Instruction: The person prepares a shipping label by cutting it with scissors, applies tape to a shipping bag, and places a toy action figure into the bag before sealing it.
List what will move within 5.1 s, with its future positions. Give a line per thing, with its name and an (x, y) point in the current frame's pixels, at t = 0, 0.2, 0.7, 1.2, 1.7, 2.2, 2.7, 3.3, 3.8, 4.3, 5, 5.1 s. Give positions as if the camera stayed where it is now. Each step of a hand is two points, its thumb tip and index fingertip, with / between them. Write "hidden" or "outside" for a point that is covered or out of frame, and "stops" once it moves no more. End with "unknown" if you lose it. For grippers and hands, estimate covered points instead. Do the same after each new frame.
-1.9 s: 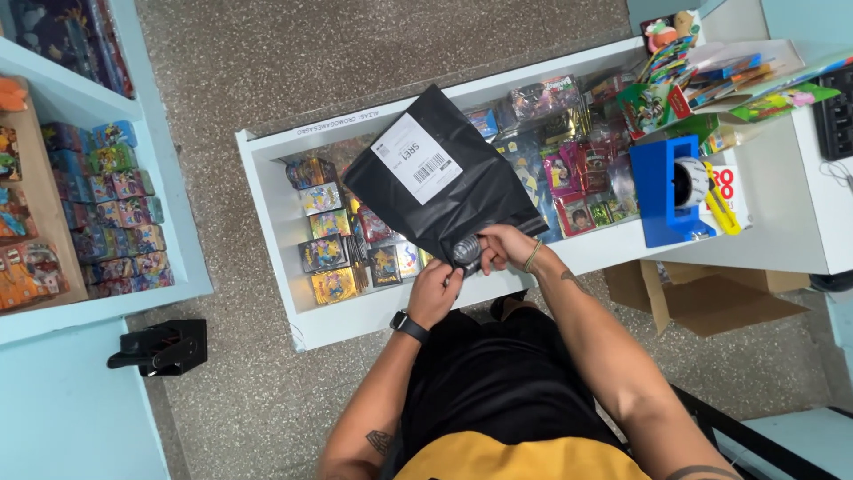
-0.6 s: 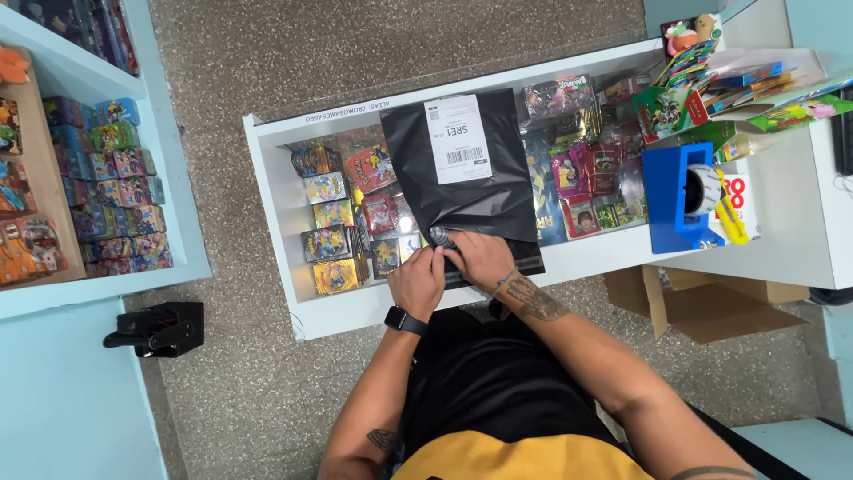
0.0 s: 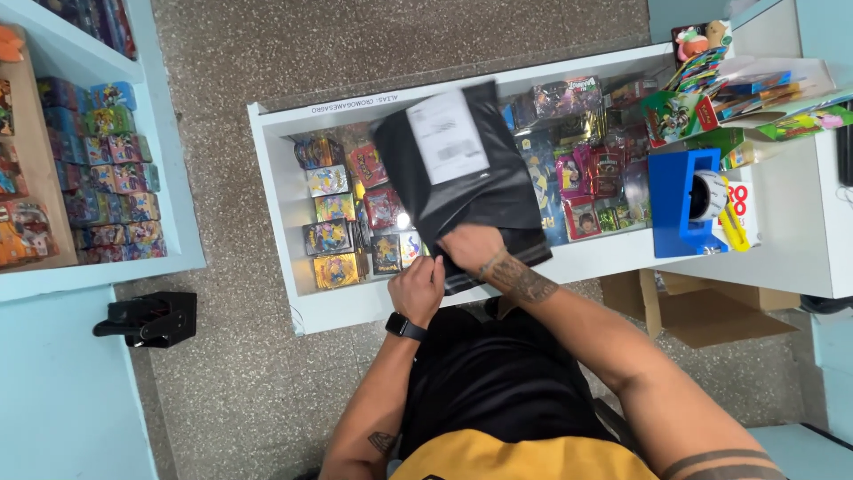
black shipping bag with white label: (458, 181) (463, 183) (463, 176) (460, 175) (454, 174) (457, 168) (452, 162) (407, 156) (388, 158) (425, 168) (432, 167) (433, 162)
plastic-wrapped toy action figure: hidden hidden hidden hidden hidden hidden hidden (419, 206) (388, 224) hidden hidden hidden
left hand: (440, 259)/(432, 280) (449, 262)/(440, 283) (426, 258)/(422, 277) (406, 251)/(401, 260) (416, 243)/(408, 265) (406, 229)/(407, 225) (390, 236)/(393, 229) (412, 233)/(396, 235) (379, 232)/(377, 229) (399, 242)/(395, 234) (388, 238)/(387, 248) (391, 238)/(389, 247)
right hand: (443, 240)/(439, 237) (429, 227)/(427, 224) (439, 236)/(438, 231) (463, 255)/(464, 249) (430, 239)/(427, 227) (437, 242)/(449, 234) (463, 227)/(455, 225) (432, 233)/(426, 213) (396, 232)/(389, 214) (402, 226)/(393, 215) (464, 254)/(457, 238) (463, 257)/(458, 241)

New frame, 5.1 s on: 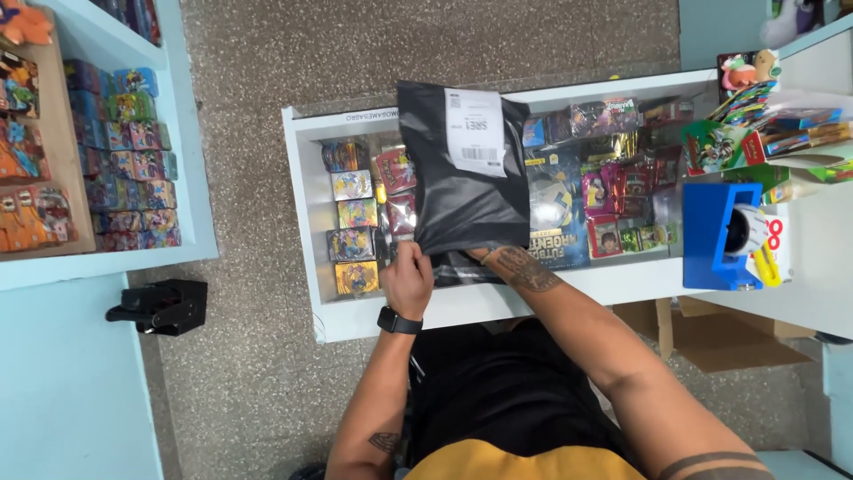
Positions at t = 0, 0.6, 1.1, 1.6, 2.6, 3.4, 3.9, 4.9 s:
black shipping bag with white label: (467, 179) (469, 188) (472, 197) (471, 204) (484, 218) (495, 227) stops
clear adhesive backing strip: hidden hidden (463, 283) (466, 290) (485, 308) (498, 313) (528, 310) (529, 308)
left hand: (419, 253)/(418, 262) (409, 263)/(414, 243) (424, 270)/(406, 246) (413, 242)/(406, 255) (439, 264)/(427, 269) (440, 277)/(439, 280) (438, 292)/(440, 295) (447, 304)/(446, 296)
right hand: (489, 275)/(485, 258) (435, 274)/(435, 255) (528, 275)/(530, 274) (529, 263)/(538, 267) (540, 272)/(543, 276) (556, 270)/(563, 269) (456, 327)/(456, 318) (455, 329)/(461, 329)

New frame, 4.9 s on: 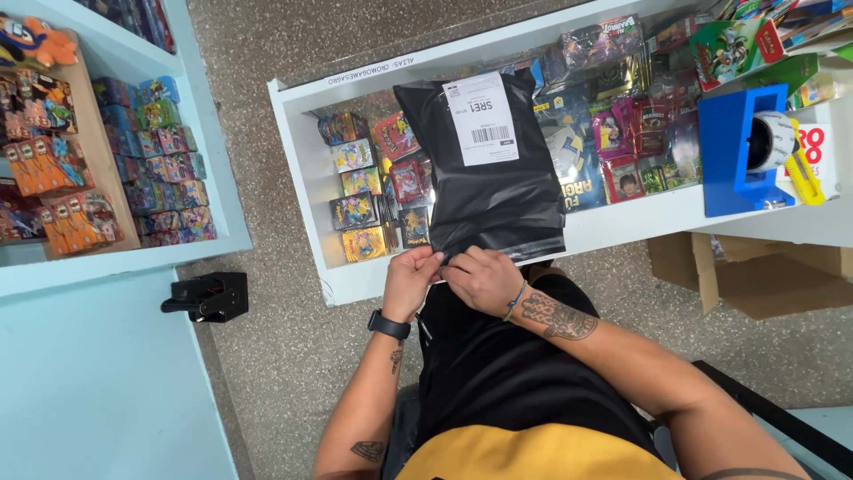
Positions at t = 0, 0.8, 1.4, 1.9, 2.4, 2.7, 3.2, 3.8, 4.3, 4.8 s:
black shipping bag with white label: (488, 167) (453, 183) (493, 178) (493, 178) (493, 178) (493, 178) (493, 178) (476, 171) stops
clear adhesive backing strip: (522, 249) (714, 333) (745, 370) outside hidden hidden hidden hidden hidden hidden
left hand: (442, 255)/(441, 248) (394, 245)/(392, 237) (665, 273)/(654, 274) outside outside outside (790, 272)/(772, 265) (426, 224)/(410, 220) (413, 237)/(411, 218) (429, 228)/(443, 218)
right hand: (445, 275)/(452, 275) (771, 340)/(768, 338) (832, 354)/(820, 348) outside (816, 282)/(817, 274) (825, 270)/(817, 264) (773, 304)/(764, 308) (538, 220)/(544, 216) (551, 223)/(557, 213) (540, 218)/(524, 210)

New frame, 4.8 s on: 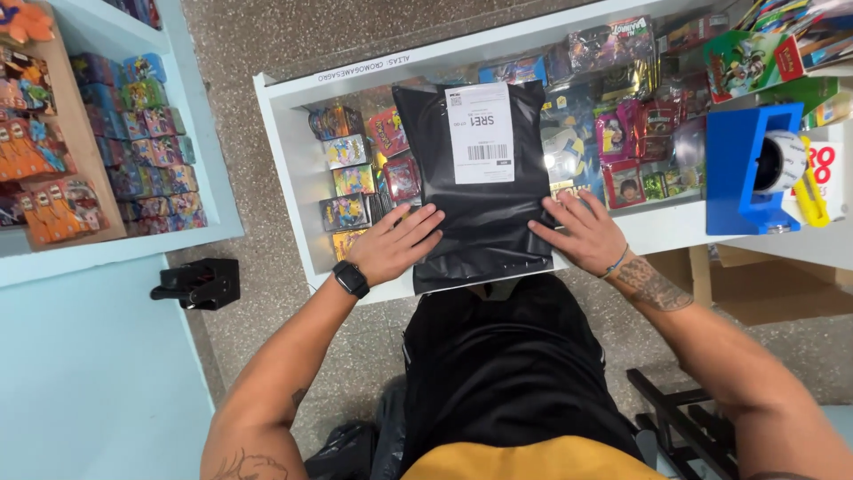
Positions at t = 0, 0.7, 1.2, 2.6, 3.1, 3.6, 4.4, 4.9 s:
black shipping bag with white label: (480, 184) (482, 172) (483, 159) (483, 163) (481, 165) (480, 167) (683, 200) outside
left hand: (426, 241)/(442, 231) (421, 237)/(428, 232) (411, 219)/(419, 211) (421, 200)/(428, 209) (436, 219)/(438, 205) (454, 210)/(453, 227) (627, 296)/(619, 237) (781, 318)/(768, 279)
right hand: (548, 231)/(530, 222) (544, 245)/(538, 232) (550, 225)/(540, 225) (550, 208)/(556, 211) (544, 214)/(544, 186) (491, 235)/(512, 189) (661, 263)/(685, 229) outside

